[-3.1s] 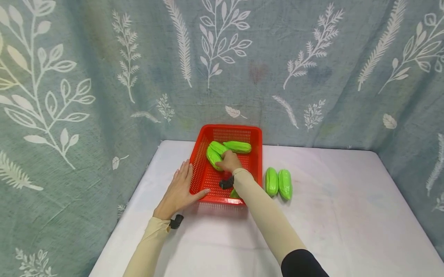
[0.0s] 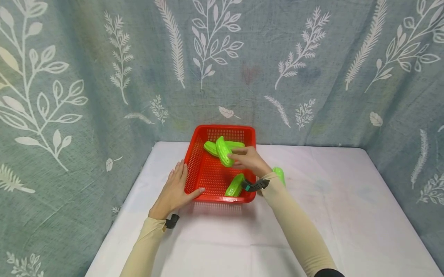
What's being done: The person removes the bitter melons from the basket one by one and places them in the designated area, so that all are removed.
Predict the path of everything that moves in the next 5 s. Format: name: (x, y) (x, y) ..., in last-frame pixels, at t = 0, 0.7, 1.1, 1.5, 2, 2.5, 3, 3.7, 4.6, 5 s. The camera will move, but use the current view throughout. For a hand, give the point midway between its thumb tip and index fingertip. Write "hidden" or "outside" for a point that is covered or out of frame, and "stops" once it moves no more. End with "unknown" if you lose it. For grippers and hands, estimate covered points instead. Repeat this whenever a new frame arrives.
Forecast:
green bitter melon: (223, 152) (243, 153) (252, 155) (264, 157) (277, 161) (288, 167) (292, 174) (292, 180) (291, 183) (290, 183)
right hand: (220, 153) (239, 156) (251, 157) (262, 160) (275, 164) (285, 170) (289, 175) (289, 181) stops

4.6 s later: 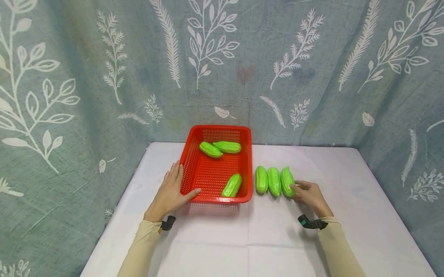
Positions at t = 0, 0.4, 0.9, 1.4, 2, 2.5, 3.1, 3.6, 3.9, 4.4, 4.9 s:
right hand: (284, 183) (283, 183) (282, 183) (283, 184) (283, 183) (289, 181) (284, 172) (269, 166) (258, 163) (234, 161) (220, 166)

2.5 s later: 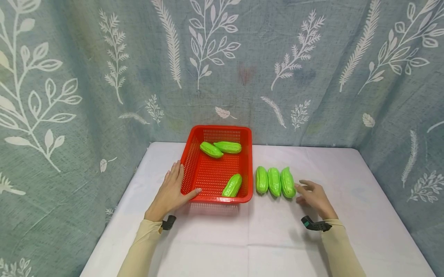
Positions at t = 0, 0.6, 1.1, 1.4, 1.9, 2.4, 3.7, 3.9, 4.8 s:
right hand: (289, 182) (285, 172) (270, 166) (258, 163) (235, 161) (220, 166) (218, 178) stops

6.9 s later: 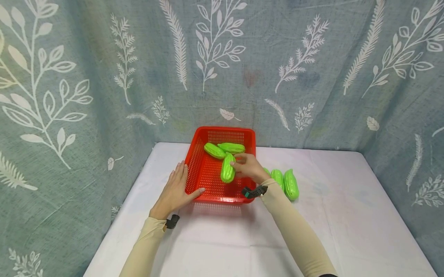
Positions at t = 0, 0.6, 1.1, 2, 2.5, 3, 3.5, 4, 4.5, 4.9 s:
green bitter melon: (228, 168) (235, 165) (244, 164) (264, 164) (278, 165) (293, 167) (303, 169) (309, 174) (308, 179) (306, 183)
right hand: (223, 160) (231, 156) (239, 155) (260, 157) (275, 158) (289, 160) (301, 163) (306, 167) (305, 173) (302, 177)

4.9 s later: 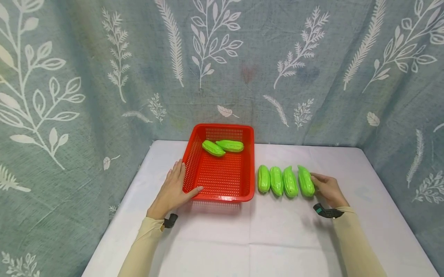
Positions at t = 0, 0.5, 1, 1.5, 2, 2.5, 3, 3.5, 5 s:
right hand: (301, 174) (300, 175) (299, 176) (298, 176) (300, 175) (306, 170) (294, 157) (269, 150) (212, 145)

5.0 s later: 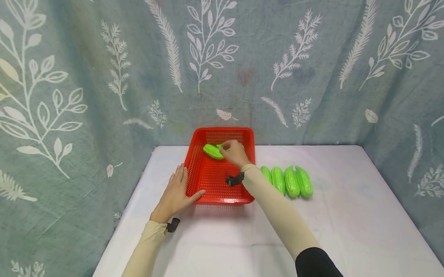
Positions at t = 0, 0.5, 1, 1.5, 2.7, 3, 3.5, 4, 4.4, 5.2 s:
green bitter melon: (213, 152) (213, 152) (213, 151) (213, 151) (212, 153) (213, 150) (215, 146) (220, 144) (227, 145) (252, 152)
right hand: (212, 148) (210, 150) (207, 152) (208, 152) (207, 157) (207, 152) (210, 149) (215, 147) (223, 147) (249, 155)

